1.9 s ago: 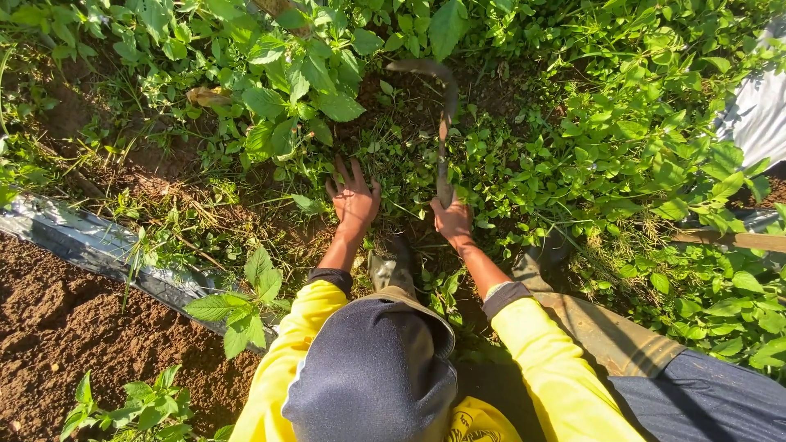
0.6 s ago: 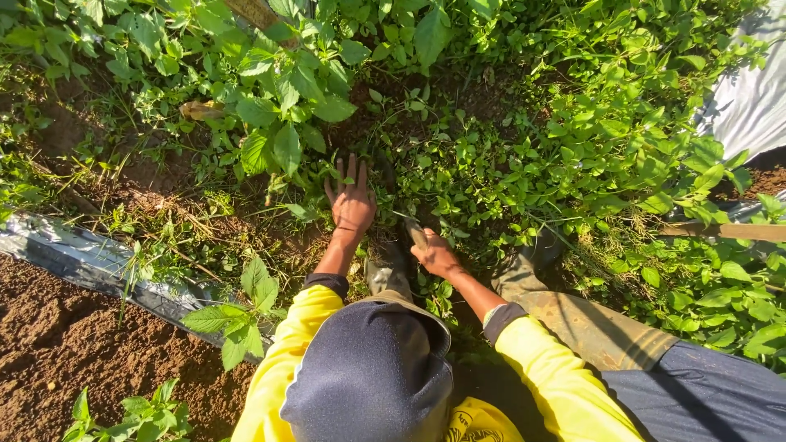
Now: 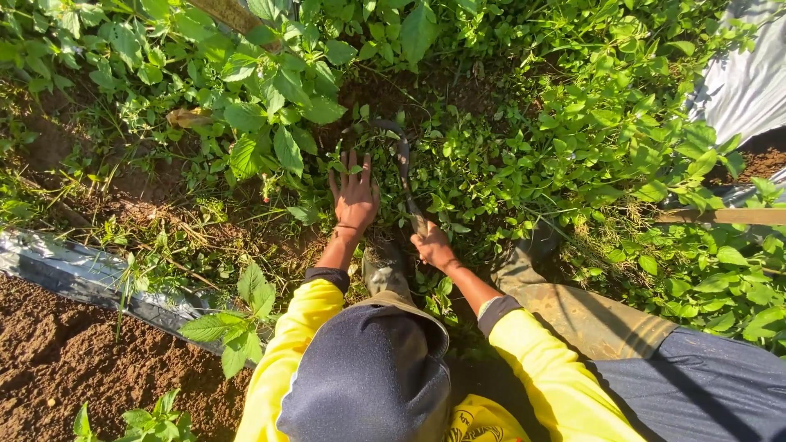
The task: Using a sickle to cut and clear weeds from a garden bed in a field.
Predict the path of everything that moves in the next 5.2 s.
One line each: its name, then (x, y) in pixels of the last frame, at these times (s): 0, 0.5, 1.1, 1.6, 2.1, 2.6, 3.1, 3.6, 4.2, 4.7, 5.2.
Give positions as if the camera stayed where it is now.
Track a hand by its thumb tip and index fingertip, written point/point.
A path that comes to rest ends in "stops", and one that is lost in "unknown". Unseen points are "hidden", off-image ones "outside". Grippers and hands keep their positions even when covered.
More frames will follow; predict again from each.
curved sickle with wooden handle: (405, 178) (408, 174) (450, 143) (434, 161) (407, 173) (475, 146) (454, 143) (411, 174) (403, 180) (399, 183) (456, 144)
left hand: (374, 181)/(369, 151) (376, 169)/(376, 131) (373, 179)/(369, 149) (380, 166)/(374, 134) (375, 178)/(367, 160) (377, 183)/(368, 159) (375, 185)/(366, 150) stops
right hand: (412, 236)/(418, 237) (417, 236)/(426, 228) (425, 219)/(425, 224) (422, 228)/(431, 226) (409, 235)/(419, 236) (428, 207)/(428, 212) (425, 214)/(428, 213) (412, 233)/(421, 233) (421, 228)/(411, 237) (412, 247)/(418, 252) (437, 209)/(427, 213)

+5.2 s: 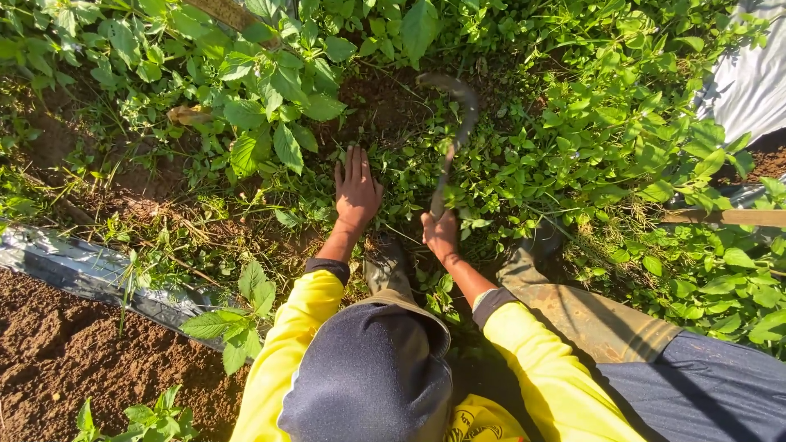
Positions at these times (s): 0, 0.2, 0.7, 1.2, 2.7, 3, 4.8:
curved sickle with wooden handle: (458, 142) (405, 180) (456, 137) (416, 174) (437, 145) (395, 217) (470, 151)
left hand: (375, 184)/(363, 151) (376, 183)/(363, 149) (374, 182)/(360, 147) (385, 179)/(378, 138) (383, 178)/(378, 141) (385, 180)/(377, 144) (393, 144)/(404, 136)
right hand: (440, 208)/(429, 212) (416, 232)/(420, 232) (429, 210)/(432, 213) (420, 232)/(424, 232) (423, 217)/(428, 217) (408, 259)/(421, 252) (501, 175)/(498, 173)

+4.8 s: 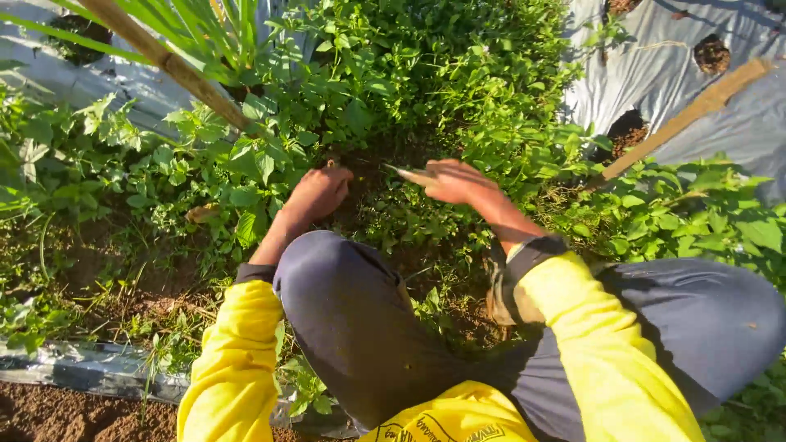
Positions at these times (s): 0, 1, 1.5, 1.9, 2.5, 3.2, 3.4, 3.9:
curved sickle with wooden handle: (395, 171) (475, 193) (494, 230) (580, 222) (593, 226) (606, 190) (595, 186) (591, 179)
left hand: (345, 183)/(351, 178) (472, 139)/(470, 131) (533, 176)/(535, 163) (553, 180)/(553, 165) (587, 193)/(599, 152) (543, 178)/(542, 135) (546, 168)/(540, 128) (548, 158)/(540, 123)
right hand: (419, 178)/(422, 182) (522, 178)/(525, 178) (555, 233)/(557, 228) (643, 244)/(646, 246) (700, 237)/(686, 228) (713, 233)/(699, 206) (695, 231)/(691, 215) (698, 229)/(697, 212)

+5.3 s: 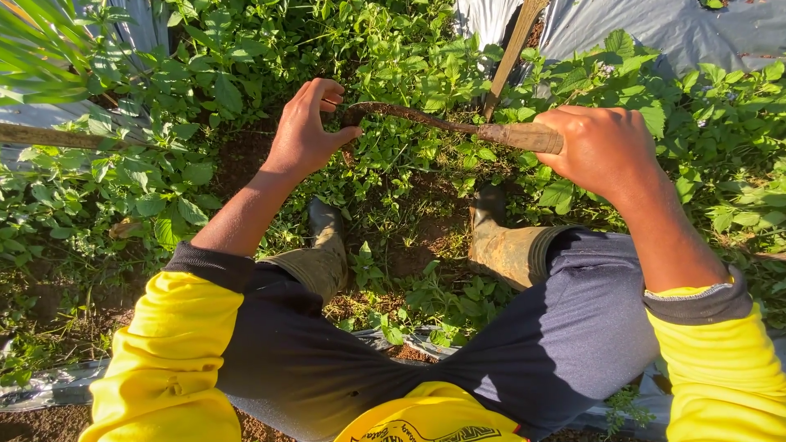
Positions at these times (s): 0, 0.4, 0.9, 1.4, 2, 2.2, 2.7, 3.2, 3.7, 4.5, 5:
curved sickle with wooden handle: (437, 123) (436, 122) (436, 122) (436, 121) (430, 115) (428, 111) (425, 106) (428, 104) (431, 102) (436, 97) (441, 97)
left hand: (363, 130)/(342, 93) (361, 132)/(345, 101) (361, 136)/(344, 109) (357, 138)/(345, 117) (349, 139)/(336, 116) (344, 138)/(333, 120) (340, 139)/(326, 122) (340, 139)/(329, 125) (341, 142)/(330, 121) (341, 142)/(326, 122) (341, 145)/(327, 129)
right hand: (538, 154)/(538, 118) (539, 153)/(538, 115) (539, 153)/(540, 115) (540, 153)/(539, 114) (534, 149)/(533, 108) (532, 147)/(531, 105) (530, 143)/(528, 103) (532, 140)/(530, 102) (534, 139)/(532, 103) (539, 137)/(538, 101) (541, 135)/(536, 107)

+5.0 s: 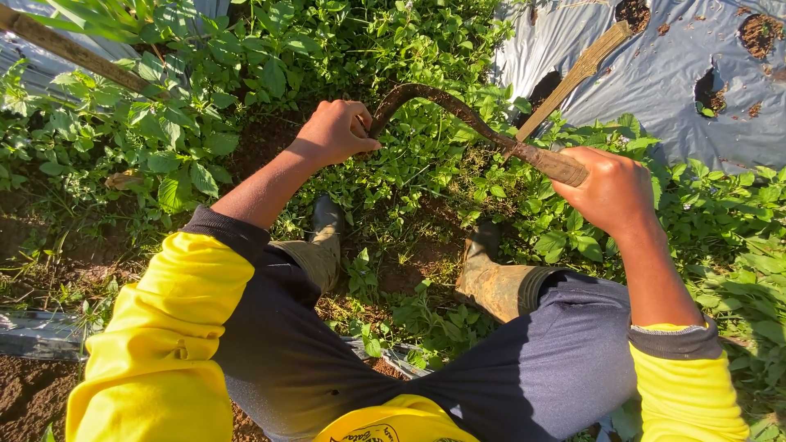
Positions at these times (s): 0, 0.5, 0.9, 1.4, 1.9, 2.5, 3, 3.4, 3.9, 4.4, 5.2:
left hand: (380, 147)/(369, 130) (370, 150)/(362, 137) (333, 150)/(322, 140) (303, 149)/(295, 142) (290, 147)/(278, 146) (287, 152)/(279, 144) (281, 160)/(276, 146) (281, 151)/(259, 153) (276, 147)/(251, 147) (260, 151)/(248, 141) (256, 161)/(242, 136)
right hand: (560, 181)/(561, 156) (557, 175)/(565, 155) (552, 175)/(566, 150) (548, 175)/(558, 153) (546, 175)/(557, 155) (547, 175)/(555, 156) (546, 176)/(555, 157) stops

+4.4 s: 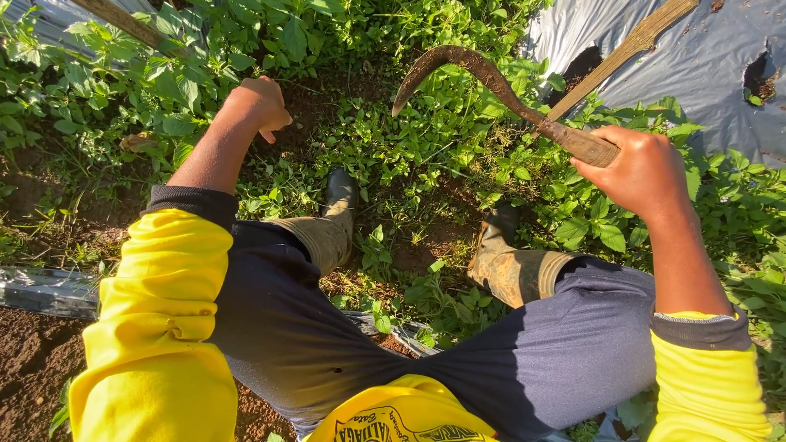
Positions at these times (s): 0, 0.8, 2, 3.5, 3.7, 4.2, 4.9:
curved sickle with wooden handle: (515, 104) (511, 108) (424, 166) (409, 147) (384, 151) (373, 170) (385, 160)
left hand: (278, 116)/(266, 106) (275, 127)/(260, 99) (346, 95)/(359, 88) (354, 141)/(367, 128) (353, 141)/(368, 128) (354, 146)/(364, 131) (356, 140)/(364, 132)
right hand: (578, 161)/(588, 140) (577, 163)/(586, 142) (403, 216)/(408, 219) (376, 188)/(380, 189) (363, 198)/(368, 197) (353, 211)/(357, 211) (364, 205)/(369, 204)

